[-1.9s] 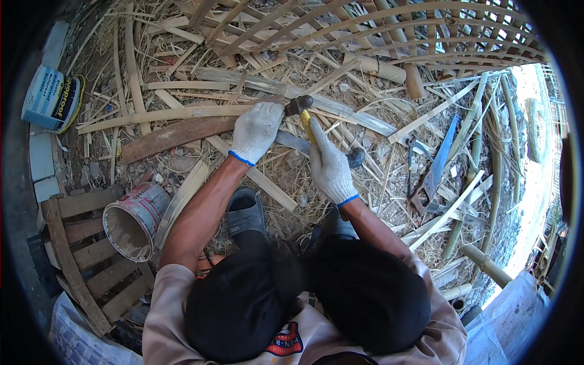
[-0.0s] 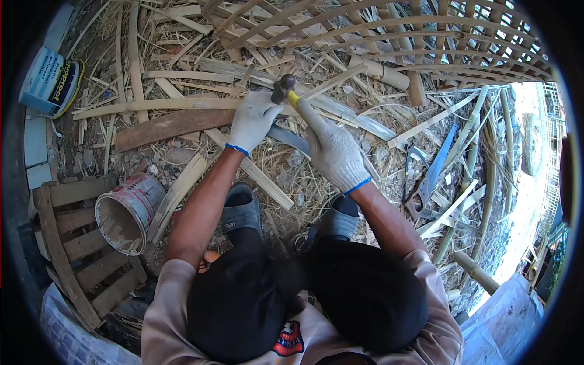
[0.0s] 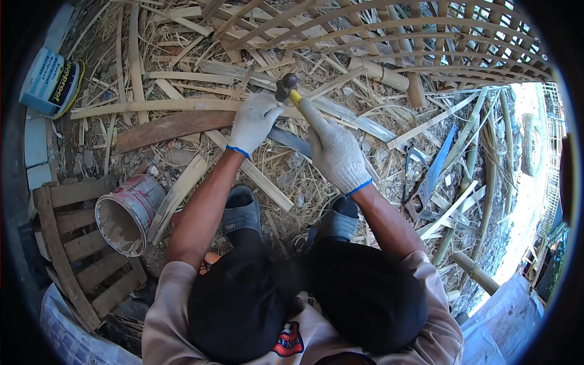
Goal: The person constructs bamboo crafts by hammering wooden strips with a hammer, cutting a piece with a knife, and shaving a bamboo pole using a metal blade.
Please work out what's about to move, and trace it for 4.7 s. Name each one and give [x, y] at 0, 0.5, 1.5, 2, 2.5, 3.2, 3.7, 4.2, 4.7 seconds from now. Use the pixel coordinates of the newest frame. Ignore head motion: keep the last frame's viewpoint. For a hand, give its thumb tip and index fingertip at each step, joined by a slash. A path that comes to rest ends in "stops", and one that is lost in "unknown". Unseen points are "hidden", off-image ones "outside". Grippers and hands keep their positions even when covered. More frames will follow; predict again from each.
yellow-handled hammer: [297, 100] [311, 115] [314, 129] [313, 125] [305, 106] [302, 102] [314, 122] [311, 126] [309, 119]
long flat bamboo strip: [185, 105] [188, 102] [195, 98] [197, 98] [195, 98] [191, 99] [195, 97] [197, 96] [189, 98]
left hand: [281, 111]/[280, 107] [278, 108]/[278, 103] [272, 102]/[274, 99] [276, 105]/[279, 101] [282, 106]/[282, 102] [280, 106]/[279, 103] [279, 105]/[281, 98] [277, 98]/[275, 97] [268, 112]/[270, 99]
right hand: [316, 133]/[309, 99] [323, 144]/[322, 113] [321, 152]/[324, 123] [322, 150]/[325, 124] [317, 140]/[314, 105] [316, 137]/[314, 104] [321, 148]/[324, 119] [318, 151]/[320, 123] [321, 145]/[324, 116]

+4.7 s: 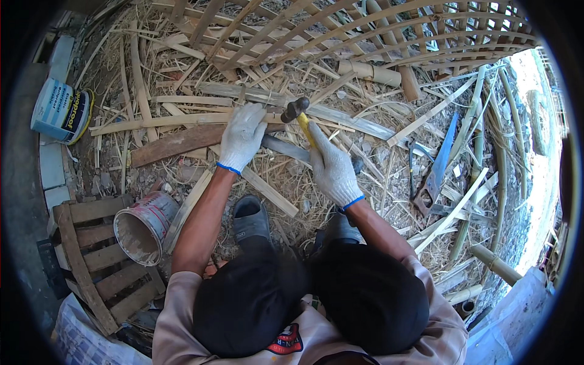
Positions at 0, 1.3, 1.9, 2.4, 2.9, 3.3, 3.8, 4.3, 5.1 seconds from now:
yellow-handled hammer: [306, 127] [291, 95] [292, 96] [337, 139] [362, 146] [375, 150] stops
hand saw with wooden handle: [439, 168] [439, 168] [439, 168] [439, 168] [439, 168] [439, 168] [441, 164] [458, 179] [249, 131]
long flat bamboo strip: [193, 119] [197, 115] [193, 116] [191, 118] [190, 125] [199, 130] [192, 137] [188, 145] [182, 149]
left hand: [267, 125]/[268, 112] [267, 130]/[267, 111] [267, 131]/[268, 112] [264, 124]/[262, 111] [266, 104]/[258, 101] [274, 113]/[265, 106] [274, 127]/[271, 119] [264, 110]/[252, 115] [232, 125]/[221, 122]
right hand: [318, 151]/[317, 123] [306, 130]/[296, 96] [311, 130]/[301, 96] [345, 155]/[347, 128] [367, 160]/[371, 141] [365, 172]/[373, 153] [413, 194]/[430, 187] [462, 217]/[472, 208] [283, 169]/[285, 148]

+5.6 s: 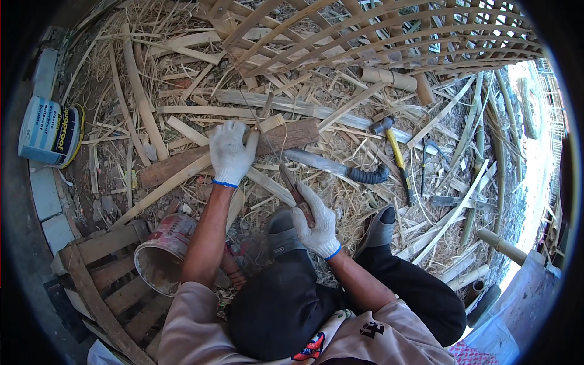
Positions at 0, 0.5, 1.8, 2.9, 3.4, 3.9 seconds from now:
hand saw with wooden handle: [278, 162] [280, 161] [280, 155] [287, 164] [275, 146] [271, 147]
right hand: [294, 211]/[301, 186] [295, 211]/[303, 184] [296, 205]/[303, 180] [295, 213]/[305, 186] [285, 200]/[293, 173] [286, 200]/[295, 173]

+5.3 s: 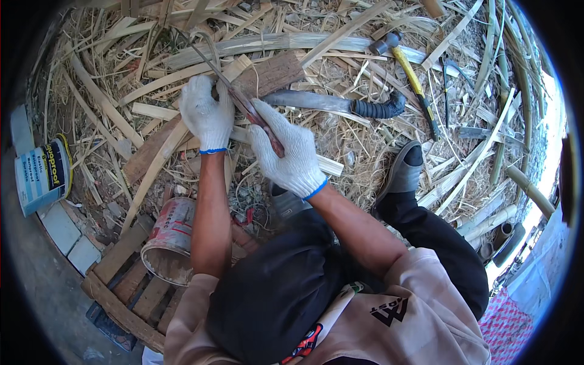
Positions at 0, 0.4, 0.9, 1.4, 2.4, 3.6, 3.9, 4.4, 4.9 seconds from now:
hand saw with wooden handle: [231, 90] [237, 101] [263, 125] [237, 85] [344, 54] stops
machete with black wrapped handle: [336, 104] [336, 104] [336, 104] [336, 104] [327, 104] [186, 160] [111, 234] [161, 172] [221, 118]
long flat bamboo strip: [173, 140] [176, 140] [175, 138] [177, 148] [169, 156] [69, 294] [86, 290] [86, 276] [86, 268]
left hand: [220, 83]/[216, 88] [219, 86]/[215, 87] [221, 88]/[216, 90] [227, 92]/[222, 92] [142, 180]/[146, 171] [72, 331]/[53, 287] [74, 317]/[78, 302] [73, 319]/[78, 302] [70, 314]/[75, 295]
right hand: [263, 142]/[266, 109] [268, 152]/[272, 118] [290, 179]/[292, 144] [269, 139]/[273, 108] [358, 120]/[345, 86] [233, 168]/[239, 152] [169, 244]/[176, 224] [215, 183]/[221, 169] [249, 129]/[263, 123]

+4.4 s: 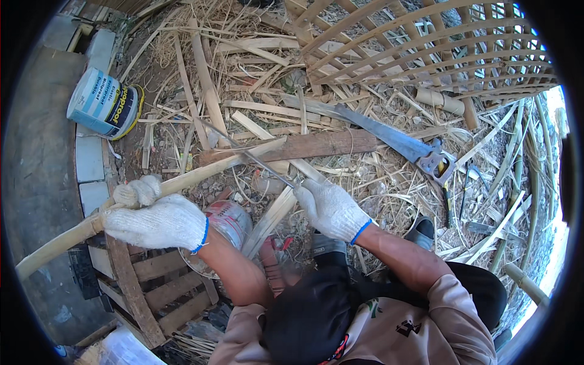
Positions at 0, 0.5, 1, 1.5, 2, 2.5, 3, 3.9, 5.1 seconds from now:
machete with black wrapped handle: [265, 166] [315, 156] [283, 166] [283, 169] [303, 179] [324, 176] [265, 186] [296, 172] [323, 151]
long flat bamboo strip: [160, 190] [164, 184] [163, 187] [160, 194] [166, 189] [169, 188] [170, 206] [183, 213] [175, 208]
left hand: [104, 207]/[124, 202] [105, 202]/[125, 196] [91, 220]/[120, 190] [98, 231]/[135, 199] [93, 230]/[130, 198] [95, 214]/[138, 192] [118, 212]/[147, 216] [131, 226]/[159, 236] [132, 224]/[154, 198]
right hand: [299, 194]/[302, 189] [330, 173]/[337, 174] [311, 188]/[316, 189] [316, 194]/[319, 191] [333, 201]/[339, 201] [348, 198]/[352, 201] [312, 209]/[313, 207] [325, 191]/[333, 194] [349, 164]/[356, 168]

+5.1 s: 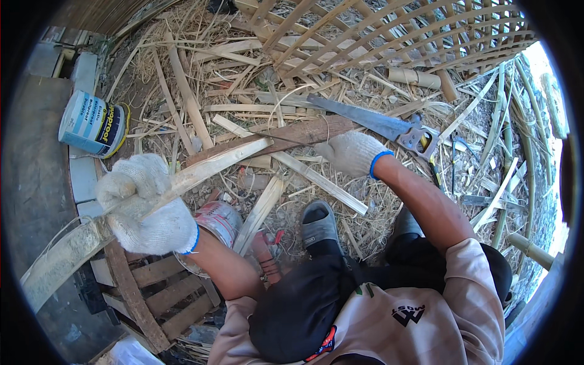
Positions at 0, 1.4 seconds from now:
machete with black wrapped handle: [299, 143] [265, 168]
long flat bamboo strip: [151, 201] [155, 221]
left hand: [115, 217]/[132, 194] [113, 291]/[131, 243]
right hand: [324, 150]/[333, 155] [291, 185]/[294, 186]

